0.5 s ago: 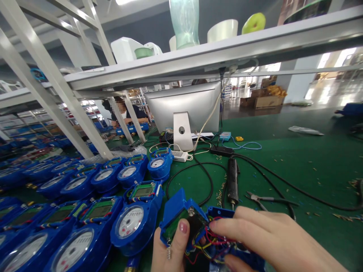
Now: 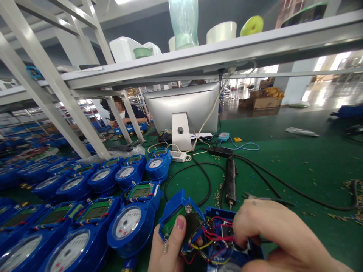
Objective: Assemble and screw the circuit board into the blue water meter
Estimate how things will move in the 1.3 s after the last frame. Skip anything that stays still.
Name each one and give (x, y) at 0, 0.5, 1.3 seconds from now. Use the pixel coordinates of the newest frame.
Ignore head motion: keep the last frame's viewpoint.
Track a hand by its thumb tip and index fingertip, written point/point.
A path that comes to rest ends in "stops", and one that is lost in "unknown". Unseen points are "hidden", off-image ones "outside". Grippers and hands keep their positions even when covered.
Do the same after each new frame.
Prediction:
left hand: (177, 214)/(182, 216) (178, 214)/(183, 216) (183, 211)/(189, 214)
right hand: (231, 271)/(242, 249) (245, 248)/(245, 253) (220, 216)/(218, 225)

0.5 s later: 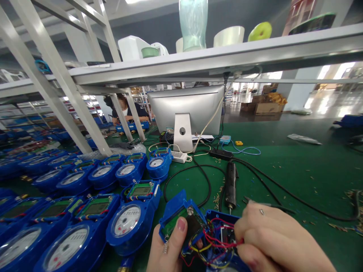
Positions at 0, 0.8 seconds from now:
right hand: (248, 253)/(246, 258) (221, 219)/(219, 228)

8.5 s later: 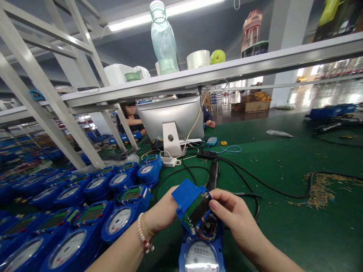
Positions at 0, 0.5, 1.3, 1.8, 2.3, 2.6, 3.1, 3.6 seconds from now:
LCD circuit board in blue holder: (192, 206) (194, 203) (196, 200) (190, 197) (191, 203) stops
left hand: (198, 197)/(190, 206) (199, 209)/(199, 212) (191, 219)/(189, 221) (181, 201)/(175, 219) (185, 214)/(192, 211) (183, 212)/(191, 211) (182, 212)/(190, 211) (180, 211)/(187, 212)
right hand: (209, 201)/(205, 202) (209, 199)/(205, 200) (210, 196)/(206, 197) (205, 202)/(201, 194) (206, 205)/(204, 208) (204, 207)/(203, 209) (204, 208)/(203, 208) (208, 196)/(198, 202)

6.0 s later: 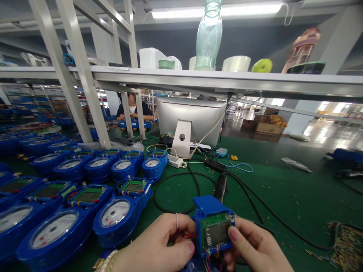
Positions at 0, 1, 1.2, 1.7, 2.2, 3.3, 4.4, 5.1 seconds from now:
LCD circuit board in blue holder: (214, 227) (204, 218) (203, 215) (219, 223) (217, 230) (213, 236) (205, 211) (205, 216)
left hand: (206, 250)/(206, 250) (191, 221)/(189, 237) (193, 218)/(181, 237) (200, 245)/(200, 248) (202, 256)/(203, 261) (206, 247)/(197, 251) (196, 213)/(185, 231) (195, 217)/(188, 237)
right hand: (224, 226)/(215, 232) (230, 224)/(211, 230) (230, 234)/(226, 204) (222, 242)/(226, 207) (223, 248)/(225, 208) (221, 259)/(223, 211) (210, 253)/(205, 246) (201, 241)/(200, 257)

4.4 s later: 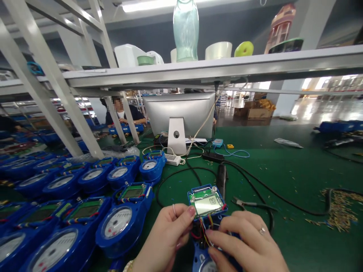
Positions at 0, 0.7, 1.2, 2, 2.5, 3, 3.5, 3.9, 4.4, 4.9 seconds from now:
LCD circuit board in blue holder: (207, 202) (207, 207) (207, 209) (210, 214) (216, 221) (220, 228) (219, 234) (221, 235) (218, 231) (218, 231)
left hand: (198, 206)/(191, 225) (197, 210)/(194, 230) (196, 211)/(192, 232) (200, 215)/(193, 240) (202, 220)/(197, 245) (208, 227)/(205, 248) (217, 257)/(210, 210) (215, 253)/(205, 216) (215, 243)/(204, 216) (213, 248)/(206, 218)
right hand: (217, 241)/(211, 236) (207, 232)/(208, 247) (215, 242)/(215, 236) (210, 224)/(210, 192) (214, 235)/(205, 198) (212, 237)/(207, 203) (215, 250)/(204, 202) outside/(213, 198) (223, 242)/(209, 203) (224, 239)/(208, 203)

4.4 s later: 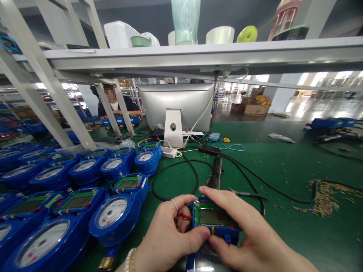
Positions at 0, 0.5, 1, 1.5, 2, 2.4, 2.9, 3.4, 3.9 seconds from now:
LCD circuit board in blue holder: (215, 218) (215, 218) (213, 216) (203, 203) (205, 208) (211, 218) (216, 228) stops
left hand: (212, 230)/(201, 206) (210, 234)/(202, 207) (215, 236)/(202, 202) (209, 213)/(198, 198) (215, 223)/(195, 196) (217, 239)/(200, 198) (218, 254)/(207, 202) (217, 258)/(213, 205) (217, 259)/(216, 209)
right hand: (219, 229)/(207, 192) (220, 226)/(206, 192) (218, 227)/(208, 187) (216, 253)/(206, 230) (221, 222)/(222, 230) (224, 219)/(225, 228) (231, 224)/(234, 235) (235, 236)/(231, 203) (218, 253)/(218, 194)

